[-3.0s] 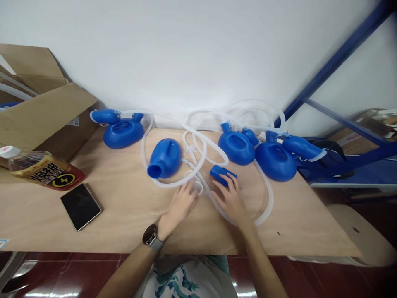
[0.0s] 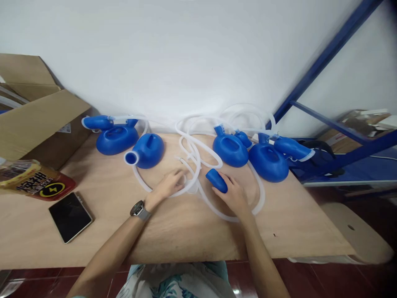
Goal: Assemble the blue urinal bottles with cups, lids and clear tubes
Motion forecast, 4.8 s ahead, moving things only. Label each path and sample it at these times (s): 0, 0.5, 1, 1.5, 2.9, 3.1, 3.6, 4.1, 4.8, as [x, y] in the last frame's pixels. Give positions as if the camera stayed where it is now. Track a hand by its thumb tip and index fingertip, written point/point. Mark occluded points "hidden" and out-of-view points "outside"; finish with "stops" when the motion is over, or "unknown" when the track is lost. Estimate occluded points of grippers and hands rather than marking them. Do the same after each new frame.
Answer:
blue cup with handle and spout: [217, 180] [187, 171] [184, 170] [188, 180] [221, 182] stops
clear tube with end cap: [262, 195] [262, 195] [262, 195] [262, 195] [262, 195] [262, 195] [260, 198] [285, 223] [246, 223]
white plastic ring: [184, 177] [171, 160] [166, 167] [170, 182] [206, 177] stops
translucent white round lid: [193, 188] [193, 188] hidden hidden [130, 174] [149, 176] [160, 183] stops
left hand: [182, 183]/[187, 173] [169, 164]/[167, 160] [170, 168]/[175, 155] [186, 198]/[186, 161] [138, 169]/[128, 174] [153, 170]/[154, 168] [162, 187]/[171, 169] [188, 161]/[191, 155] [159, 156]/[159, 153]
right hand: [216, 186]/[218, 172] [187, 180]/[184, 160] [184, 180]/[176, 160] [185, 189]/[179, 168] [192, 184]/[189, 176] [187, 180]/[185, 171] [197, 184]/[190, 173] [219, 210]/[213, 201] [237, 176]/[236, 165]

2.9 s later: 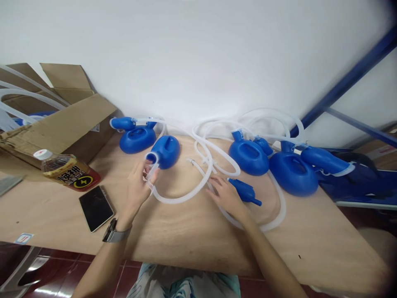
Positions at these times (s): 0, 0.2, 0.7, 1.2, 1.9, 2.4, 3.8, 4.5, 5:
blue urinal bottle: [249, 156] [249, 156] [249, 156] [249, 156] [249, 156] [247, 152] [239, 149] stops
clear tube with end cap: [283, 204] [283, 204] [288, 214] [315, 245] [268, 235] [252, 250] [264, 190] [220, 170] [225, 171]
translucent white round lid: [151, 174] [167, 177] [175, 185] stops
left hand: [158, 170]/[149, 174] [170, 172]/[171, 170] [177, 188]/[186, 172] [204, 165]/[206, 159] [179, 159]/[177, 156] [188, 171]/[190, 164] [137, 177]/[134, 172] [149, 166]/[134, 153] [160, 161]/[148, 145]
right hand: [208, 189]/[204, 181] [202, 184]/[200, 174] [212, 190]/[206, 178] [236, 220]/[229, 210] [258, 185]/[256, 173] [255, 142]/[256, 144] [195, 148]/[191, 145] [157, 145]/[158, 144] [158, 145]/[158, 144]

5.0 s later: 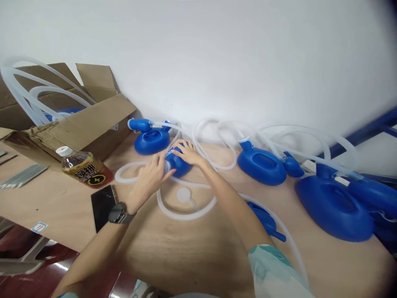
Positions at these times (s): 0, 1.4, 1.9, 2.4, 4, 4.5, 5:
blue cup with handle and spout: [264, 220] [264, 220] [264, 220] [264, 220] [226, 243] [221, 222] [229, 228]
clear tube with end cap: [251, 199] [284, 252] [281, 246] [287, 245] stops
translucent white round lid: [184, 195] [184, 195] [184, 195] [184, 194] [211, 233] [212, 226] [213, 220]
left hand: [172, 170]/[162, 151] [174, 164]/[173, 157] [174, 162]/[172, 159] [183, 190]/[188, 184] [230, 255]/[244, 221] [217, 192]/[216, 196] [224, 224]/[233, 213]
right hand: [172, 151]/[172, 149] [174, 155]/[176, 152] [173, 157]/[177, 152] [218, 170]/[212, 159] unknown

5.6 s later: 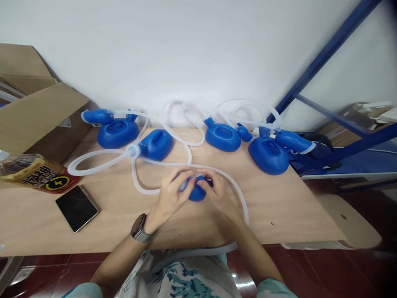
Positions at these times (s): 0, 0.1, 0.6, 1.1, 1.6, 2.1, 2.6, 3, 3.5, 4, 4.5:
blue cup with handle and spout: [197, 190] [196, 191] [196, 194] [171, 182] [148, 182] [151, 193] [170, 187] [173, 195] [169, 196] [146, 149] [159, 136]
clear tube with end cap: [230, 177] [230, 177] [230, 177] [230, 177] [227, 181] [235, 184] [231, 158] [230, 179] [231, 159] [216, 147] [207, 143]
translucent white round lid: hidden hidden hidden [150, 176] [139, 184] [129, 192] [136, 192] [142, 192] [149, 192] [110, 152] [135, 140]
left hand: [192, 178]/[196, 175] [194, 179]/[195, 176] [194, 179]/[196, 184] [164, 169]/[165, 165] [134, 169]/[133, 169] [140, 180]/[139, 178] [161, 178]/[160, 173] [165, 187]/[164, 183] [159, 183]/[158, 177] [127, 139]/[123, 128] [154, 132]/[148, 120]
right hand: [198, 178]/[194, 172] [198, 179]/[194, 179] [199, 182]/[196, 186] [178, 254]/[173, 235] [184, 262]/[182, 260] [230, 241]/[211, 238] [234, 199]/[215, 179] [187, 247]/[175, 247] [233, 183]/[219, 178] [221, 144]/[223, 147] [212, 139]/[207, 137]

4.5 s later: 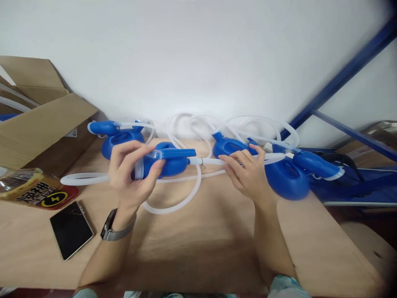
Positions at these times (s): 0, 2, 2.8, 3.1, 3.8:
blue cup with handle and spout: [166, 164] [208, 194] [183, 163] [183, 164] [185, 170]
clear tube with end cap: [217, 162] [258, 159] [264, 229] [263, 228] [266, 228]
translucent white round lid: [138, 168] hidden [157, 169] [157, 169] [159, 172]
left hand: [161, 158]/[155, 147] [201, 203]/[190, 201] [191, 169]/[164, 150] [190, 169]/[166, 150] [194, 177]/[169, 153]
right hand: [225, 163]/[219, 159] [225, 158]/[231, 182] [221, 160]/[206, 164] [217, 164]/[206, 167] [216, 168]/[211, 176]

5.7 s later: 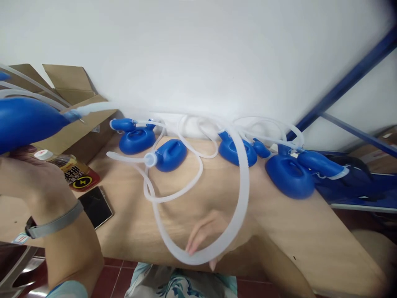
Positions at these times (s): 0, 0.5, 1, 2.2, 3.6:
clear tube with end cap: [214, 251] [213, 208] [231, 199] [219, 268] hidden
right hand: [218, 269]/[195, 255] [183, 200]/[181, 194] [199, 190]/[199, 190] [202, 158]/[199, 165] [191, 180]/[193, 167]

